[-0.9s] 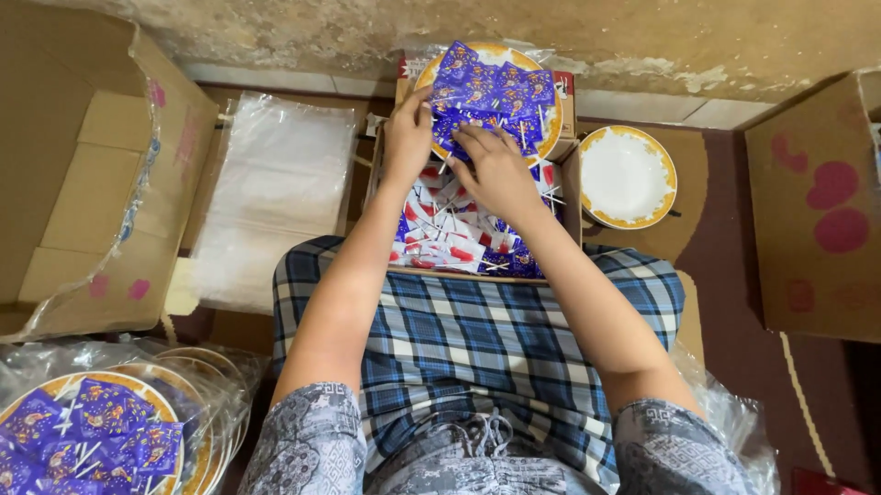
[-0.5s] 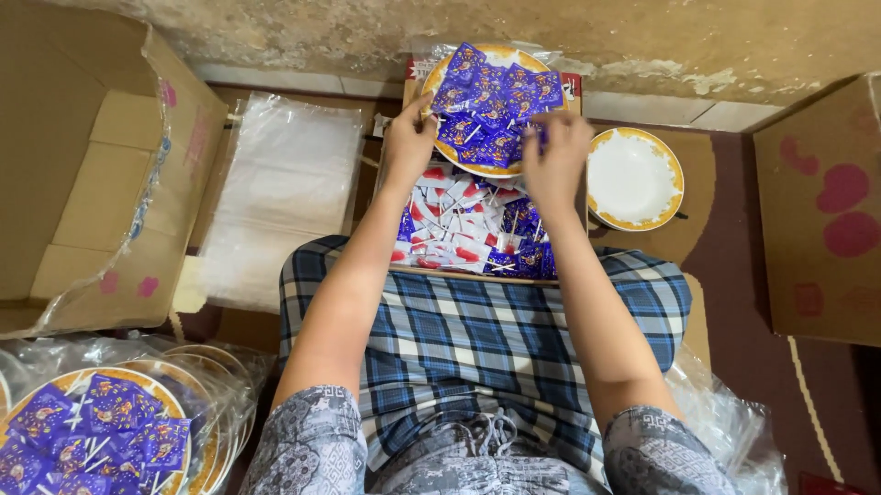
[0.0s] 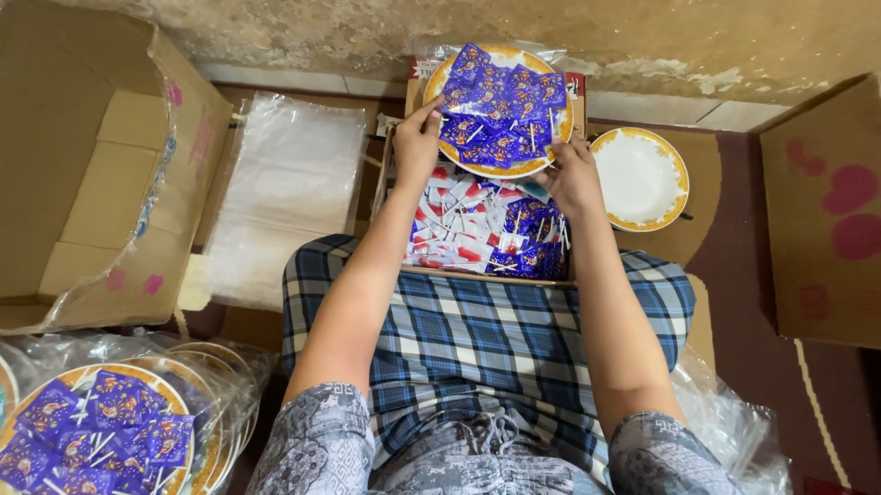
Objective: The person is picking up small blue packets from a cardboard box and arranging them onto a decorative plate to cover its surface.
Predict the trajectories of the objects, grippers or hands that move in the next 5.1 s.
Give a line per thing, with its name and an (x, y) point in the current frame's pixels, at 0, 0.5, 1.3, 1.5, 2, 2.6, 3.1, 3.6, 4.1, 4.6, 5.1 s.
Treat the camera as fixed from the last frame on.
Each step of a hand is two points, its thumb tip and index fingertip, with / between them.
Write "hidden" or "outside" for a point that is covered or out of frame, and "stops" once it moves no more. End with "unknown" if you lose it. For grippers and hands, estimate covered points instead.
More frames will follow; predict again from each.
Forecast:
orange-rimmed plate of purple packets in clear plastic bag: (498, 110) (507, 110) (506, 114) (509, 110) (508, 116) (509, 116) (515, 112) (518, 111) (508, 111) stops
left hand: (438, 114)/(445, 96) (451, 146)/(461, 123) (433, 154)/(452, 131) (437, 164)/(462, 153) (431, 187)/(420, 166) (453, 210)/(446, 220) (451, 207)/(452, 222) (452, 214)/(448, 225) (433, 199)/(430, 207) (433, 187)/(435, 191) (430, 166)/(429, 159)
right hand: (553, 140)/(553, 135) (534, 160)/(558, 153) (544, 160)/(567, 139) (533, 164)/(567, 148) (524, 172)/(566, 156) (527, 171)/(567, 156) (530, 169)/(570, 152) (534, 164)/(580, 152) (522, 165)/(560, 155) (474, 277)/(460, 265) (611, 156)/(614, 138)

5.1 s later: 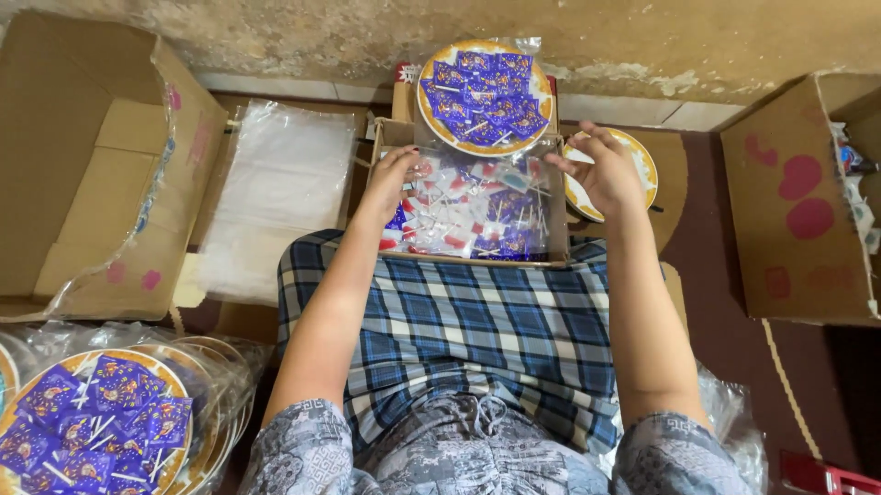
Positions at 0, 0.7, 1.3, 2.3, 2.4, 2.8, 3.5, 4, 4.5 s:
orange-rimmed plate of purple packets in clear plastic bag: (486, 98) (485, 103) (488, 107) (490, 113) (490, 112) (485, 133) (374, 118) (236, 173) outside
left hand: (418, 153)/(417, 149) (413, 161)/(419, 150) (415, 151)/(418, 150) (461, 136)/(458, 142) (463, 139)/(456, 143) (464, 164)/(455, 163) (361, 174)/(356, 160) (238, 222)/(195, 198) outside
right hand: (579, 139)/(582, 125) (552, 153)/(547, 157) (546, 150)/(544, 156) (554, 190)/(555, 180) (554, 192)/(560, 181) (565, 183)/(519, 198) (465, 178)/(454, 180) (327, 170)/(330, 149) (136, 250)/(134, 224)

